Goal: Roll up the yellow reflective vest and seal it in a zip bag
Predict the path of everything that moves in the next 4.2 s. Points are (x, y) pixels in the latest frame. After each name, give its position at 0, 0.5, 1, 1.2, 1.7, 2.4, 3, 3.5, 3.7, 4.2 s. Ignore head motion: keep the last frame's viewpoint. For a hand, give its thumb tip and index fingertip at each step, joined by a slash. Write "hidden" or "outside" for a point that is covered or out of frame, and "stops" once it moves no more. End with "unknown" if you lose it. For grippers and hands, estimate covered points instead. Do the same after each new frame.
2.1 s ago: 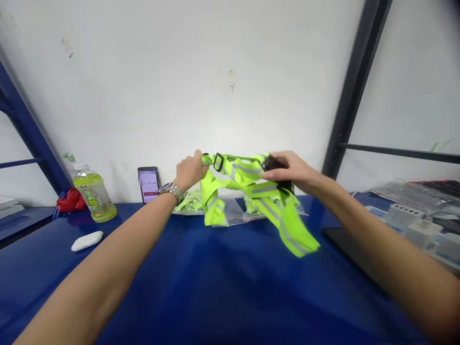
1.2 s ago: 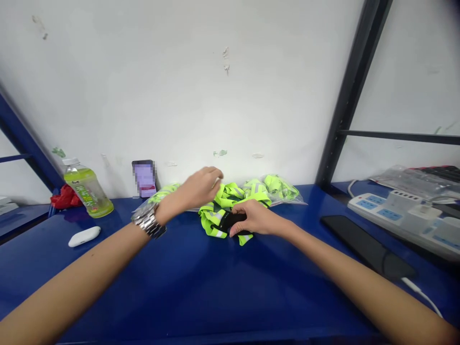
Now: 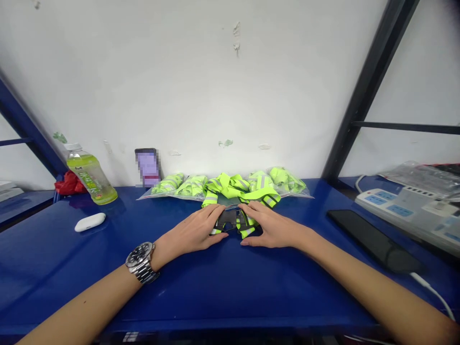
yellow reflective vest: (236, 201) (233, 196) (233, 194) (234, 197) (234, 198) (234, 201) (240, 201) (243, 204) (235, 193) (228, 177)
left hand: (227, 236)/(231, 210) (217, 222)/(218, 197) (219, 225)/(217, 191) (223, 232)/(224, 197) (224, 231)/(224, 196) (249, 223)/(251, 229) (236, 199)/(241, 209) (235, 179)/(241, 180) (231, 169)/(232, 168) (224, 152)/(226, 159)
right hand: (243, 245)/(236, 208) (250, 224)/(245, 197) (250, 224)/(245, 196) (244, 234)/(237, 205) (248, 230)/(241, 200) (246, 213)/(243, 197) (254, 186)/(252, 188) (243, 184)/(234, 187) (246, 185)/(245, 173) (233, 177)/(208, 178)

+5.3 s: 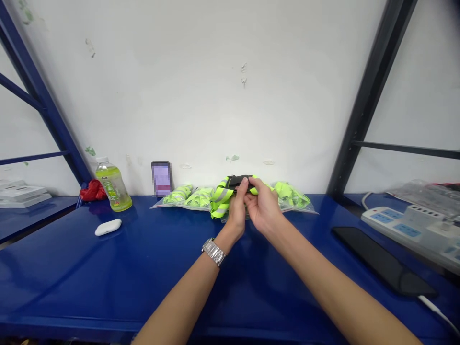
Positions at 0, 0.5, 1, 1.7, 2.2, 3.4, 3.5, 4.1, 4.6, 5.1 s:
yellow reflective vest: (233, 196) (236, 199) (234, 202) (238, 213) (234, 218) (236, 218) (235, 218) (233, 219) stops
right hand: (249, 180)/(256, 180) (245, 190)/(242, 186) (251, 182)/(253, 182) (255, 234)/(250, 236) unknown

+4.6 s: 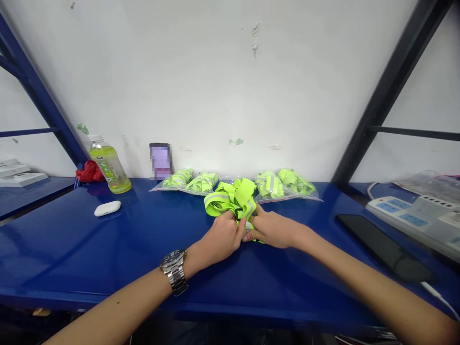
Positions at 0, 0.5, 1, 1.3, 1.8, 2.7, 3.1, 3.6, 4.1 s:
yellow reflective vest: (234, 203) (233, 205) (230, 205) (229, 205) (229, 204) (230, 210) (227, 210) stops
left hand: (245, 222)/(238, 233) (244, 220)/(233, 236) (242, 223)/(236, 236) (242, 232)/(237, 235) (228, 227)/(234, 233) (232, 227)/(233, 229) (219, 229)/(222, 232) (231, 246)/(225, 241) (222, 223)/(221, 228)
right hand: (243, 236)/(247, 227) (254, 236)/(249, 222) (251, 241)/(237, 221) (249, 239)/(239, 227) (248, 234)/(242, 227) (245, 225)/(252, 239) (231, 223)/(245, 232) (233, 255)/(231, 232) (233, 221)/(235, 225)

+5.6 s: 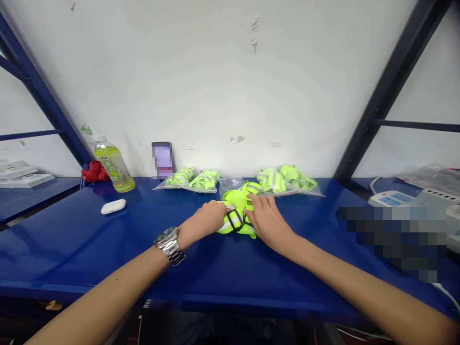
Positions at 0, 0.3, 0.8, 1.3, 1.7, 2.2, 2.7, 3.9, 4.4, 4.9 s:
yellow reflective vest: (239, 210) (236, 209) (238, 206) (242, 198) (247, 201) (249, 206) (247, 220) (250, 211) (256, 209) (255, 218)
left hand: (227, 211)/(223, 216) (225, 215)/(224, 213) (230, 228)/(233, 202) (235, 200)/(239, 186) (232, 187)/(253, 186) (232, 210)/(236, 198) (229, 202)/(226, 198) (247, 202)/(243, 208) (254, 225)/(254, 208) (249, 234)/(244, 234)
right hand: (246, 211)/(245, 204) (236, 241)/(241, 218) (240, 228)/(239, 213) (245, 209)/(244, 201) (241, 219)/(242, 199) (262, 224)/(254, 212) (266, 246)/(253, 232) (254, 213)/(255, 201) (253, 206)/(257, 213) (257, 232)/(254, 224)

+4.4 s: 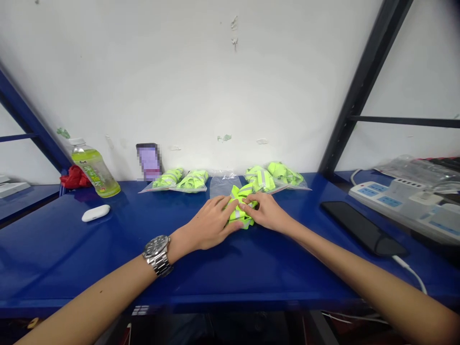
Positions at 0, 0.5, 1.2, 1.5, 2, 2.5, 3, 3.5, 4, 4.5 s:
yellow reflective vest: (242, 208) (241, 217) (239, 223) (245, 217) (247, 222) (245, 222) (246, 224) (245, 217) (242, 203) (238, 208)
left hand: (240, 224)/(240, 207) (235, 233)/(231, 234) (241, 207)/(236, 216) (246, 217)/(244, 204) (259, 244)/(249, 210) (251, 242)/(250, 216) (236, 237)/(245, 214) (230, 229)/(240, 208) (232, 215)/(242, 186) (230, 218)/(245, 202)
right hand: (240, 205)/(244, 211) (242, 231)/(241, 223) (241, 226)/(244, 227) (242, 212)/(250, 224) (247, 209)/(252, 203) (242, 230)/(243, 210) (241, 222)/(238, 206) (246, 231)/(236, 203) (242, 219)/(243, 189) (243, 225)/(235, 193)

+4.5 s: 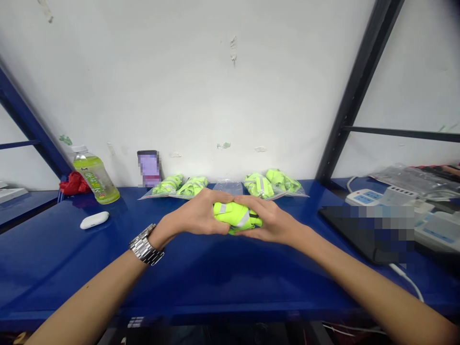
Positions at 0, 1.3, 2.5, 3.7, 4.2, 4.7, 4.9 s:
yellow reflective vest: (236, 216) (231, 196) (231, 192) (243, 192) (242, 193) (247, 194) (250, 191)
right hand: (242, 232)/(233, 200) (246, 205)/(233, 186) (229, 196)/(234, 178) (246, 185)/(247, 183) (242, 192)/(250, 183) (243, 195)/(253, 183) (247, 192)/(257, 181)

